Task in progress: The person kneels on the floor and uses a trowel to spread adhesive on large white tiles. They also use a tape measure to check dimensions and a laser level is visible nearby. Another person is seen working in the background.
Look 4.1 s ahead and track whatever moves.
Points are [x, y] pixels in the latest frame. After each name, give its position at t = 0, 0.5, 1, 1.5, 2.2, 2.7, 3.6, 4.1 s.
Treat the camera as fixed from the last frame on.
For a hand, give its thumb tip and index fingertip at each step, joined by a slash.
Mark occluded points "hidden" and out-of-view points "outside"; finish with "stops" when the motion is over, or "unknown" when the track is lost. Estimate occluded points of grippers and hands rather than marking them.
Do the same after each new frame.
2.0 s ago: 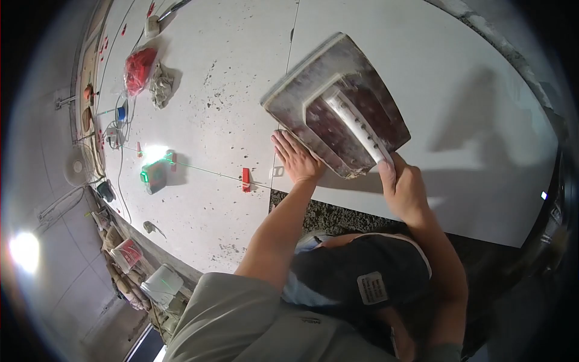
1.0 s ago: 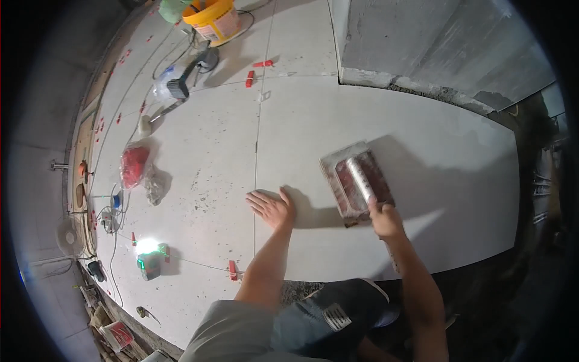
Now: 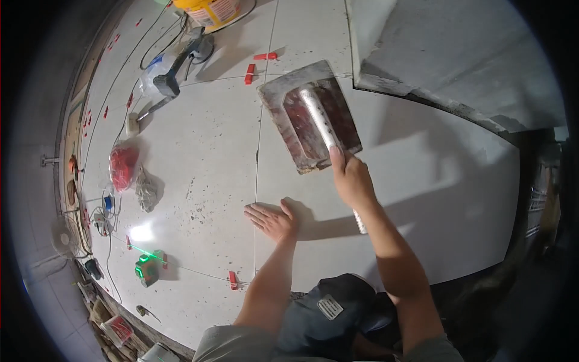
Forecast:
rectangular tile tamping float with long white handle: [310, 118] [318, 150] [350, 160] [449, 161] [430, 229] [403, 190] [311, 119] [323, 136]
right hand: [333, 149]/[335, 160] [327, 164]/[334, 187] [369, 175]/[365, 194] [463, 187]/[450, 205] [438, 244]/[426, 253] [413, 211]/[405, 228] [335, 137]/[340, 158] [338, 148]/[350, 165]

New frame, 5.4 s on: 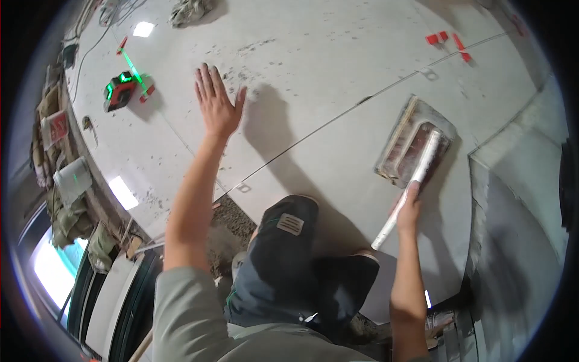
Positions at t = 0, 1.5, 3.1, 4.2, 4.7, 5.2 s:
steel ruler on round blue base: outside outside outside [117, 15] [191, 24] [203, 21]
left hand: [248, 92]/[217, 69] [185, 102]/[165, 118] unknown
right hand: [417, 183]/[400, 202] [400, 177]/[410, 163] outside [400, 254]/[405, 241] [359, 251]/[364, 242] [343, 271]/[351, 261]

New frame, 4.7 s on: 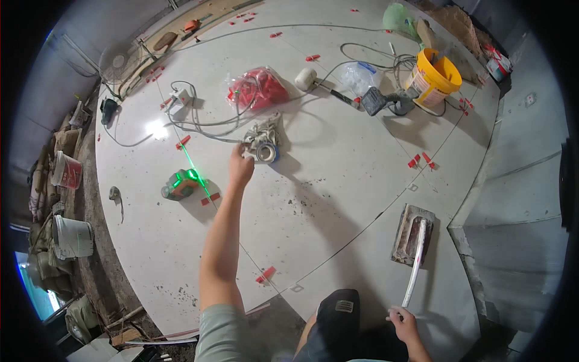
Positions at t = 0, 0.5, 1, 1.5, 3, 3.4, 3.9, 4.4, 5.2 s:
steel ruler on round blue base: [265, 153] [271, 153] [427, 342] outside [472, 341] [471, 341] outside outside outside
left hand: [251, 156]/[252, 145] [256, 165]/[260, 159] [410, 333]/[417, 323] outside [425, 342]/[441, 328] [424, 341]/[440, 327] [428, 339]/[442, 328] stops
right hand: [392, 313]/[392, 309] [384, 332]/[386, 327] [397, 359]/[429, 343] outside [469, 339]/[471, 345] [468, 338]/[470, 345] outside outside outside

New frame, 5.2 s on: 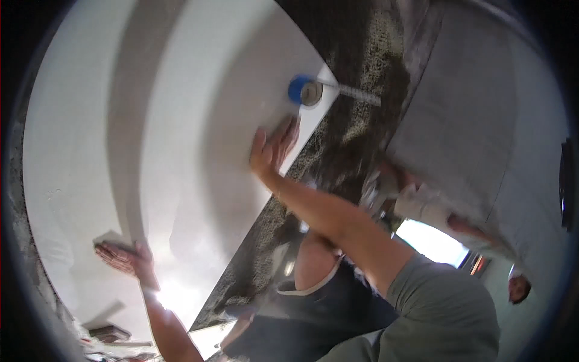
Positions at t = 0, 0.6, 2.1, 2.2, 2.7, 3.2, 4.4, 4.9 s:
steel ruler on round blue base: [306, 91] [306, 91] [308, 62] [297, 55] [176, 166] [160, 304] [146, 342] [146, 342]
left hand: [137, 241]/[103, 243] [120, 243]/[96, 244] [261, 237]/[244, 228] [245, 263]/[230, 255] [209, 296]/[197, 299] [172, 299]/[164, 308] unknown
right hand: [258, 130]/[292, 116] [250, 128]/[289, 112] [305, 68]/[313, 49] [293, 62]/[299, 45] [178, 153]/[175, 140] [159, 306]/[150, 297] [156, 316]/[146, 323] [158, 318]/[147, 324]

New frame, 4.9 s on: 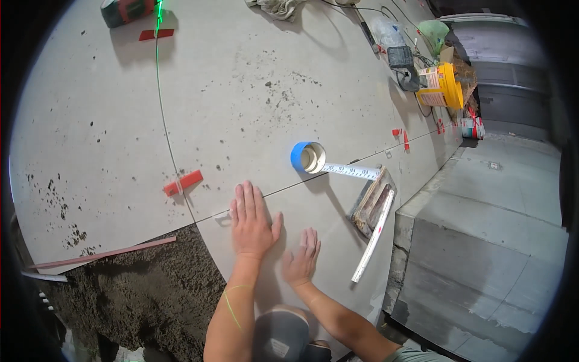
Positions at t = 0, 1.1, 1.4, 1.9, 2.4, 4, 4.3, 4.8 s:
rectangular tile tamping float with long white handle: [373, 205] [350, 241] [337, 279] [319, 323] [376, 353] [333, 317] [333, 319] [335, 327]
left hand: [277, 214]/[254, 188] [267, 201]/[248, 174] [272, 209]/[273, 184] [279, 255]/[273, 239] [282, 259]/[279, 239] outside outside [263, 348]/[253, 343]
right hand: [287, 250]/[305, 231] [332, 277]/[324, 280] [314, 301]/[301, 306] [309, 336]/[295, 335] [361, 361]/[349, 357] [338, 326]/[334, 329] [340, 328]/[334, 333] [341, 336]/[338, 340]

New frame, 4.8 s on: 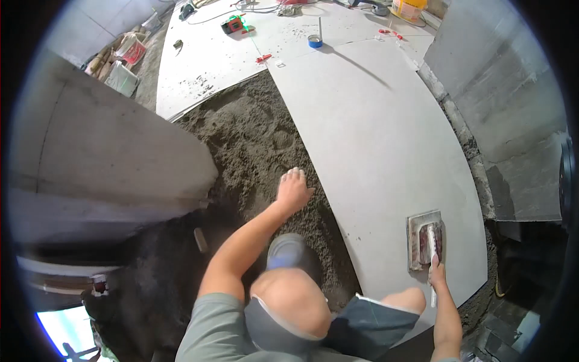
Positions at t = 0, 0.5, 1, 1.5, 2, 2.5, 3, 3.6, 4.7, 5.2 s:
rectangular tile tamping float with long white handle: [425, 241] [436, 227] [382, 174] [355, 128] [341, 91] [321, 63] [315, 55] [307, 74] [412, 121] [427, 138]
left hand: [312, 189]/[300, 171] [341, 169]/[326, 151] [328, 134]/[309, 119] [316, 113]/[298, 101] stops
right hand: [435, 255]/[433, 271] [435, 256]/[425, 268] [400, 187]/[394, 207] [375, 135]/[373, 155] [362, 95]/[361, 113] [341, 68]/[346, 85] [332, 62]/[336, 80] [319, 73]/[327, 88] [417, 130]/[411, 149] [435, 149]/[425, 165]

